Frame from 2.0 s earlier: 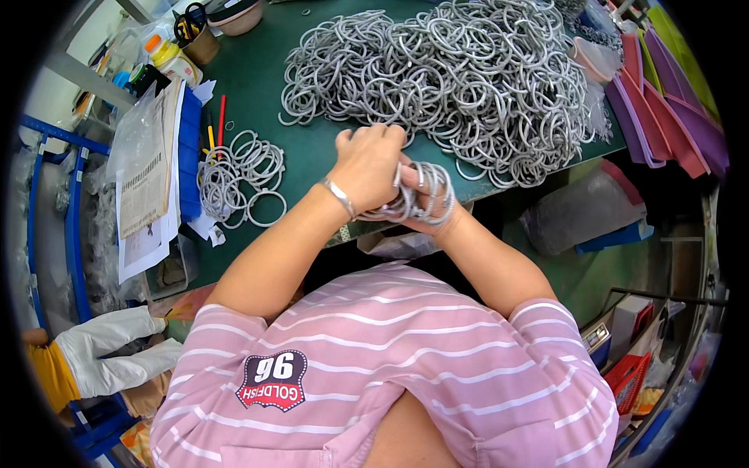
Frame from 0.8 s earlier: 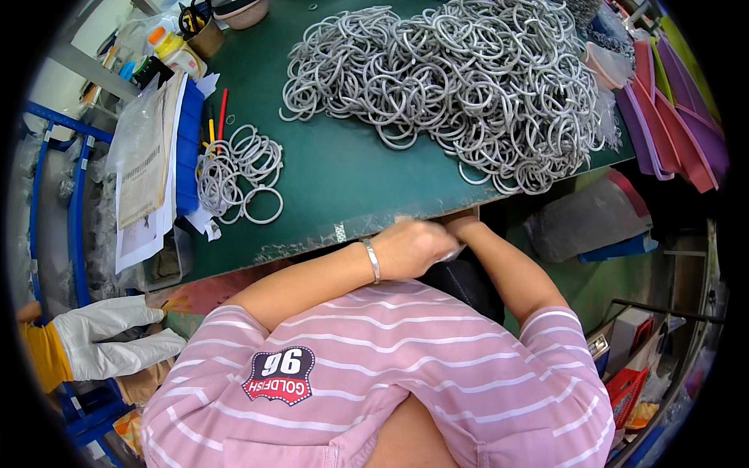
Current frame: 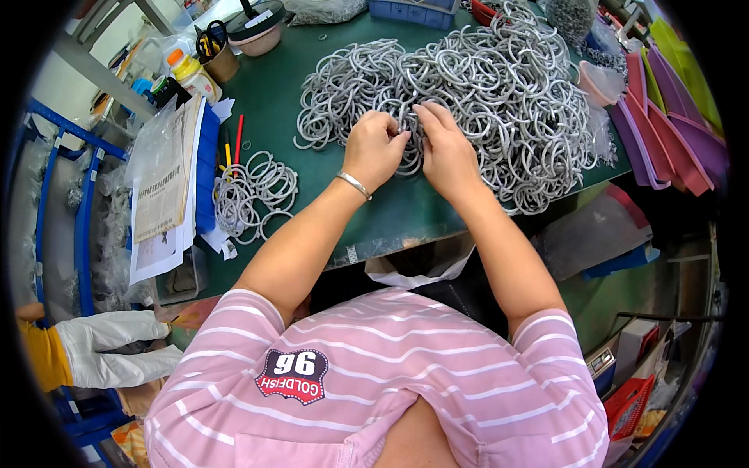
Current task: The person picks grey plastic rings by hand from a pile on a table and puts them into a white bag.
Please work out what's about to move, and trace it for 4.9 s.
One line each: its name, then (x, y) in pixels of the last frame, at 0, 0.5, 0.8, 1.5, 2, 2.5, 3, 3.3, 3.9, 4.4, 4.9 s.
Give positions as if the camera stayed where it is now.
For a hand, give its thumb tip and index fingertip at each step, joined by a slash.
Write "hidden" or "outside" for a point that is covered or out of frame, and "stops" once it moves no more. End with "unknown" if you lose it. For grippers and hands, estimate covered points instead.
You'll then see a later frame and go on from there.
few grey plastic rings: hidden hidden hidden hidden hidden hidden hidden hidden (436, 178) (401, 202) (412, 204)
left hand: (404, 133)/(392, 132) (389, 160)/(382, 153) (396, 163)/(390, 148) (394, 142)/(392, 134) (385, 117)/(385, 109) (394, 120)/(391, 121) (402, 124)/(400, 129) (418, 144)/(398, 139) (396, 63)/(372, 87) (363, 131)/(353, 119) (378, 145)/(368, 141)
right hand: (429, 140)/(422, 114) (435, 148)/(437, 144) (440, 116)/(437, 118) (440, 137)/(436, 132) (437, 164)/(435, 160) (454, 127)/(461, 130) (458, 127)/(461, 127) (433, 141)/(440, 146) (422, 161)/(432, 154) (397, 190)/(407, 185) (415, 190)/(415, 169)

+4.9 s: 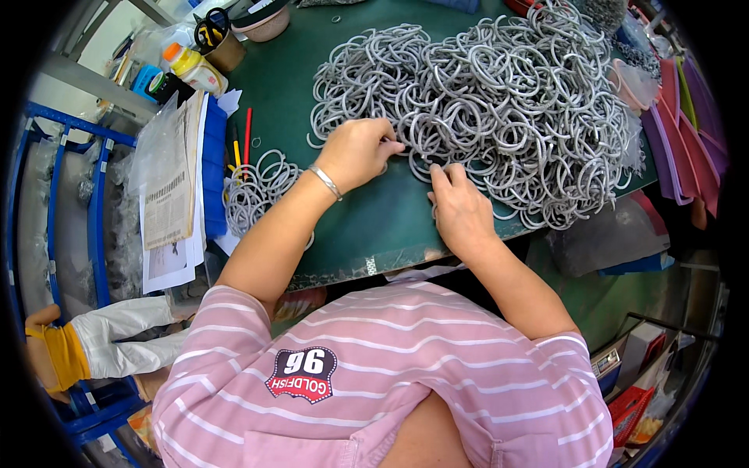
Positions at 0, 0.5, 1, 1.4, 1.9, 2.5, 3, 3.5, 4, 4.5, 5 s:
bunch of grey plastic rings: hidden (301, 141) (356, 124) (345, 141) (342, 130) (338, 119) (341, 107) (347, 160) (358, 165) (332, 166) (366, 162)
few grey plastic rings: (434, 211) (425, 202) (432, 185) (409, 175) (422, 202) (417, 207) (423, 201) (418, 125) (410, 51) hidden hidden
left hand: (398, 147)/(388, 142) (310, 130)/(300, 122) (356, 103)/(345, 115) (338, 117)/(338, 127) (340, 102)/(336, 109) (334, 102)/(339, 109) (342, 105)/(344, 97) (335, 145)/(344, 140) (348, 150)/(358, 151) (321, 149)/(346, 143) (372, 163)/(368, 153)
right hand: (437, 195)/(438, 173) (427, 191)/(433, 189) (430, 170)/(440, 171) (422, 183)/(415, 180) (432, 200)/(431, 196) (423, 189)/(422, 184) (435, 184)/(425, 170) (393, 83)/(392, 81) (418, 44)/(399, 36) (349, 190)/(341, 180) (337, 57)/(332, 53)

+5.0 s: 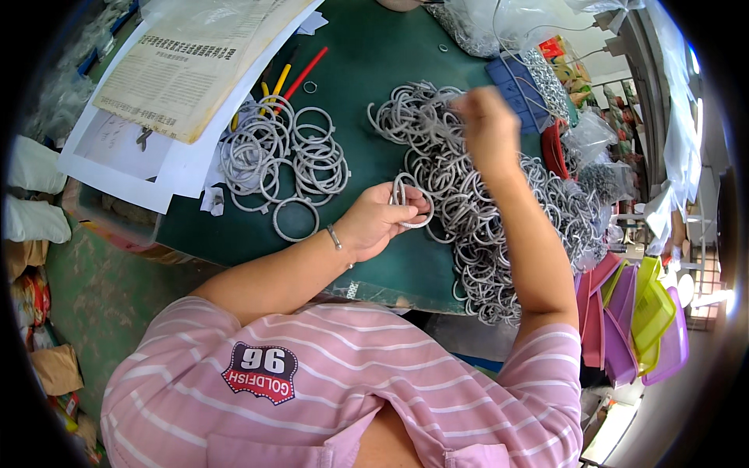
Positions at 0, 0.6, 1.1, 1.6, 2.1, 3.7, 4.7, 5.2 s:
bunch of grey plastic rings: (411, 201) (401, 194) (390, 197) (397, 190) (392, 179) (393, 189) (398, 197) (387, 199)
grey plastic ring: hidden (496, 146) (512, 115) (497, 115) (502, 120) (498, 133) hidden hidden
left hand: (416, 207)/(418, 195) (411, 196)/(417, 189) (400, 228)/(405, 211) (422, 218)/(424, 205) (412, 186)/(421, 181) (396, 171)/(415, 172) (384, 159)/(420, 178) (379, 159)/(411, 176)
right hand: (464, 106)/(467, 102) (497, 151)/(500, 139) (515, 118)/(510, 123) (504, 116)/(501, 115) (516, 117)/(505, 120) (500, 136)/(499, 131) (509, 128)/(509, 130) (487, 118)/(489, 115)

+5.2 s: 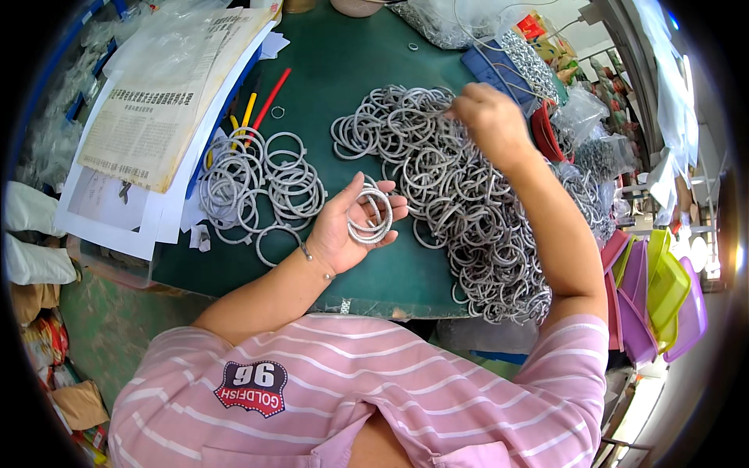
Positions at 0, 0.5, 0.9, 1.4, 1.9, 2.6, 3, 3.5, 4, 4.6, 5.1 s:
grey plastic ring: hidden (458, 118) (482, 101) hidden hidden hidden hidden hidden hidden hidden hidden
grey plastic ring: hidden hidden hidden hidden (416, 115) (435, 106) (461, 97) (496, 87) hidden hidden hidden
tangled clump of grey plastic rings: hidden hidden hidden hidden hidden hidden hidden hidden hidden (436, 116) (423, 157)
left hand: (355, 175)/(391, 186) (360, 178)/(391, 187) (360, 177)/(390, 187) (362, 180)/(392, 188) (365, 180)/(394, 188) (364, 181)/(393, 191) (360, 180)/(391, 187) (358, 175)/(395, 184) (365, 185)/(391, 186) (370, 188)/(390, 186) (369, 190)/(394, 190)
right hand: (462, 115)/(464, 111) (465, 103)/(471, 102) (494, 97)/(496, 91) (426, 109)/(411, 103) (424, 118)/(416, 104) (448, 115)/(435, 102) (451, 121)/(434, 109) (502, 85)/(497, 64) (378, 145)/(379, 140) (465, 90)/(464, 107) (462, 145)/(459, 148)

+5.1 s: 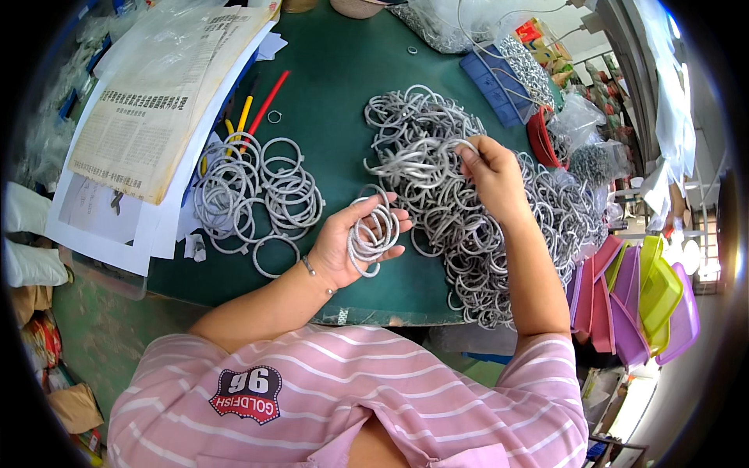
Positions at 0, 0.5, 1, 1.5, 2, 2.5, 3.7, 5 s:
white bag: hidden hidden hidden hidden hidden hidden (406, 353) (373, 322)
bunch of grey plastic rings: (373, 233) (379, 234) (380, 233) (380, 234) (377, 232) (375, 229) (353, 181) hidden
tangled clump of grey plastic rings: (421, 164) (391, 165) (415, 139) (386, 136) (408, 115) (451, 150) (459, 197) hidden
left hand: (368, 197)/(392, 197) (368, 196)/(398, 200) (361, 188)/(399, 199) (362, 190)/(400, 201) (364, 192)/(397, 201) (354, 182)/(395, 196) (343, 191)/(365, 132) (369, 264)/(377, 259)
right hand: (461, 152)/(458, 155) (411, 167)/(420, 173) (474, 143)/(468, 157) (389, 139)/(388, 132) (446, 128)/(440, 112) (485, 175)/(482, 170) (467, 180)/(449, 178) (405, 272)/(393, 266)

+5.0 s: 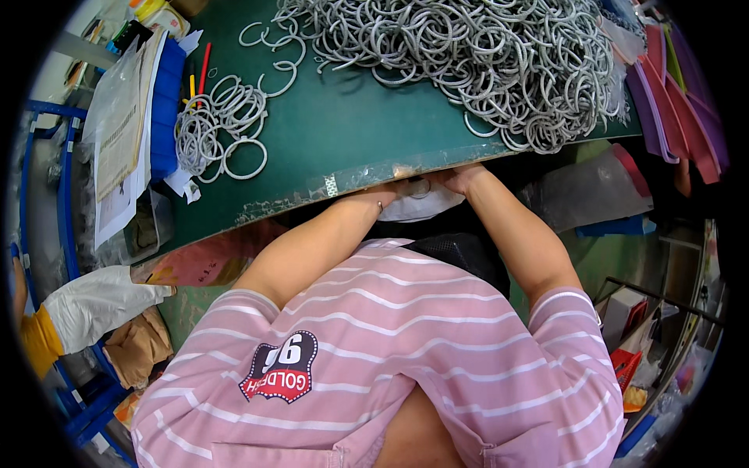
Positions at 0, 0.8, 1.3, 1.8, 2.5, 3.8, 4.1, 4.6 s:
white bag: (419, 204) (433, 213) (394, 186) stops
open grey plastic ring: (253, 35) (253, 35) (251, 33) (267, 14) (272, 16) (267, 46) (269, 33) (291, 47)
grey plastic ring: hidden hidden hidden outside outside outside (268, 25) hidden
left hand: (386, 143)/(395, 136) (413, 222)/(413, 217) (263, 49)/(265, 38) (255, 10)/(255, 12) (283, 14)/(275, 13) (265, 39)/(266, 44) (255, 15)/(271, 21) (280, 44)/(290, 41)
right hand: (434, 136)/(423, 138) (415, 191)/(413, 187) (310, 76)/(308, 72) outside outside outside (268, 9)/(281, 6) (307, 3)/outside

